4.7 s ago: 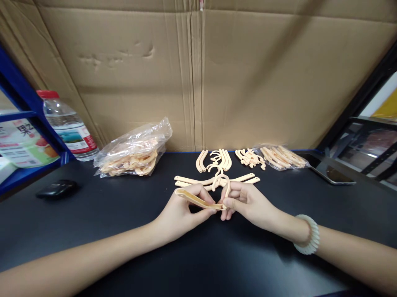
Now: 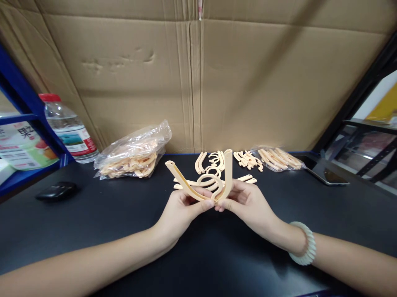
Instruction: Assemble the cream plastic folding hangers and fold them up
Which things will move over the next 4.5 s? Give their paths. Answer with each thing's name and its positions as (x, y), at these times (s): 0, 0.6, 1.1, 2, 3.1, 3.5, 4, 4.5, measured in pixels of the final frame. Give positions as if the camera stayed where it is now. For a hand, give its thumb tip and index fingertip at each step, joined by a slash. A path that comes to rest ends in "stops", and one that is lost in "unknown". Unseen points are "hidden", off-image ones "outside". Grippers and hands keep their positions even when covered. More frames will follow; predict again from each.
cream plastic hanger arm: (187, 186) (176, 177) (194, 183) (198, 195) (198, 189) stops
cream plastic hanger hook: (213, 180) (197, 162) (216, 171) (218, 175) (216, 170) stops
cream plastic hanger arm: (228, 179) (231, 183) (240, 190) (239, 192) (238, 188) stops
left hand: (217, 201)/(215, 199) (204, 185)/(200, 184) (193, 184)/(191, 180) (193, 196)/(194, 198) (192, 189)/(197, 188) (189, 189)/(196, 188) (191, 188)/(198, 189) (189, 189)/(198, 185)
right hand: (217, 203)/(218, 198) (243, 183)/(246, 180) (256, 188)/(258, 186) (252, 189)/(255, 188) (248, 188)/(243, 177) (243, 189)/(240, 182) (245, 186)/(246, 185) (245, 185)/(246, 185)

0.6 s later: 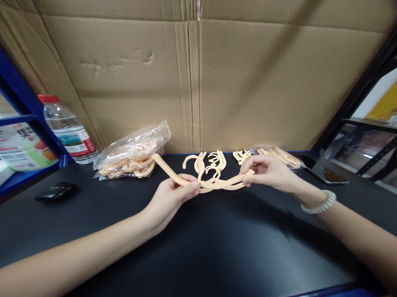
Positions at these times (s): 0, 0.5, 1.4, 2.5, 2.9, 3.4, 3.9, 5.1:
cream plastic hanger arm: (174, 177) (192, 183) (197, 195) (197, 189) (197, 189) stops
cream plastic hanger hook: (195, 162) (215, 171) (216, 174) (215, 169) stops
cream plastic hanger arm: (229, 182) (238, 189) (238, 191) (237, 187) stops
left hand: (202, 184)/(198, 184) (192, 183)/(190, 179) (191, 195)/(192, 198) (190, 189)/(195, 188) (188, 188)/(194, 187) (189, 188)/(197, 188) (188, 189)/(196, 184) (187, 184)/(192, 184)
right hand: (241, 182)/(244, 179) (255, 187)/(256, 185) (250, 188)/(254, 187) (246, 187)/(241, 176) (241, 188)/(238, 181) (244, 185)/(245, 184) (244, 184)/(245, 184) (244, 176)/(245, 178)

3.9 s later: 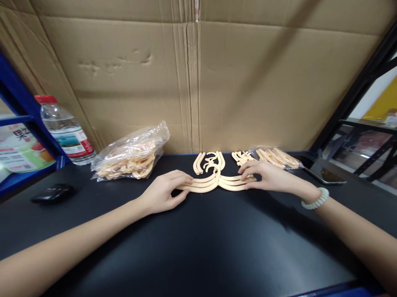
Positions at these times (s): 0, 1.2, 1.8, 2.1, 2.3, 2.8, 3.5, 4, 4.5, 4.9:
cream plastic hanger arm: (195, 164) (195, 164) (195, 164) (195, 164) (195, 164) (191, 161) (188, 162) (189, 182) (190, 190) (190, 187)
cream plastic hanger hook: (212, 155) (212, 155) (212, 155) (212, 155) (212, 155) (213, 145) (214, 144) (215, 129) (228, 167) (227, 166)
left hand: (187, 190)/(195, 185) (186, 185)/(191, 185) (184, 183)/(189, 183) (184, 173)/(189, 170) (193, 163)/(195, 159) (194, 157)/(192, 153) (191, 161)/(188, 154) (197, 181)/(187, 175) (201, 186)/(189, 184) (207, 191)/(189, 184)
right hand: (243, 185)/(243, 185) (243, 177)/(243, 179) (242, 173)/(239, 174) (230, 163)/(224, 164) (217, 157)/(214, 159) (210, 146)/(211, 147) (214, 142)/(210, 144) (217, 136)/(217, 133) (229, 166)/(230, 174) (220, 176)/(222, 176)

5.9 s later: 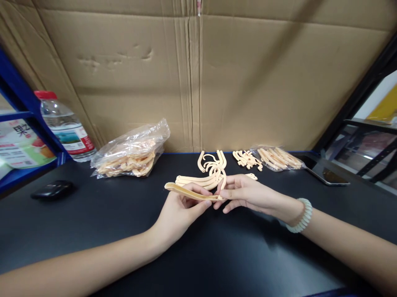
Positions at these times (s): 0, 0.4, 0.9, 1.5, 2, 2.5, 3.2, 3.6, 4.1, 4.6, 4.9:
cream plastic hanger arm: (193, 194) (193, 196) (192, 195) (193, 196) (189, 183) (190, 185) (188, 184) (185, 183) (188, 185) stops
cream plastic hanger hook: (223, 177) (223, 180) (224, 180) (222, 179) (220, 175) (211, 176) (209, 174) (209, 173) (212, 182) (211, 185) (208, 185)
cream plastic hanger arm: (224, 160) (224, 160) (224, 160) (224, 160) (224, 160) (224, 160) (237, 155) (217, 150) (208, 165) (214, 164) (235, 175)
left hand: (213, 201)/(209, 197) (215, 204)/(211, 202) (215, 203)/(209, 201) (216, 203)/(211, 204) (213, 195)/(204, 187) (213, 196)/(206, 192) stops
right hand: (217, 196)/(217, 198) (218, 199)/(222, 198) (216, 199)/(221, 197) (211, 199)/(219, 196) (212, 189)/(213, 196) (231, 164)/(222, 160) (237, 153)/(233, 155) (239, 154)/(231, 157) (223, 181)/(224, 177) (221, 190)/(220, 184) (218, 193)/(218, 188)

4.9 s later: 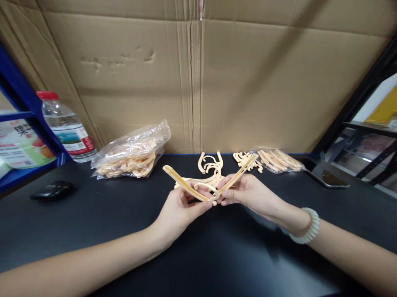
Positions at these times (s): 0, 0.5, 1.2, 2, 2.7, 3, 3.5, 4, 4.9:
cream plastic hanger arm: (187, 188) (187, 187) (189, 189) (184, 183) (184, 183) (192, 198) (199, 198) (200, 194) (200, 192)
cream plastic hanger hook: (209, 186) (209, 185) (209, 188) (211, 176) (214, 170) (216, 175) (215, 175) (215, 172) (216, 172)
cream plastic hanger arm: (236, 177) (228, 178) (220, 177) (224, 175) (233, 185) (237, 193) (237, 196) (237, 191) (235, 192)
left hand: (215, 203)/(206, 193) (216, 203)/(205, 195) (217, 206)/(207, 198) (213, 200)/(201, 197) (190, 171)/(183, 170) (186, 176)/(182, 178) (198, 203)/(201, 208) (197, 201)/(202, 205) (198, 198)/(206, 185)
right hand: (219, 195)/(219, 190) (217, 200)/(216, 201) (218, 200)/(218, 197) (212, 203)/(217, 195) (241, 182)/(242, 178) (245, 188)/(248, 184) (247, 197)/(252, 192) (248, 189)/(252, 189) (236, 195)/(230, 179)

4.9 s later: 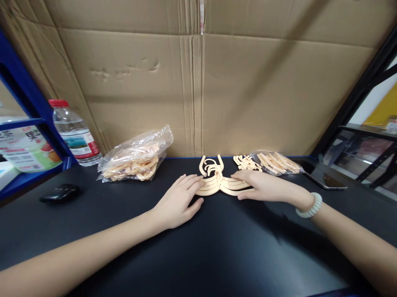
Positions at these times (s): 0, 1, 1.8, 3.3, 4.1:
cream plastic hanger arm: (202, 166) (202, 166) (202, 166) (199, 199) (198, 198)
cream plastic hanger hook: (212, 161) (212, 161) (212, 161) (237, 171) (226, 182)
left hand: (201, 199)/(208, 187) (200, 197)/(207, 191) (198, 192)/(203, 187) (212, 200)/(202, 200) (210, 201)/(200, 200)
right hand: (237, 197)/(230, 181) (237, 194)/(231, 184) (238, 177)/(234, 175) (226, 191)/(226, 186) (221, 196)/(221, 199)

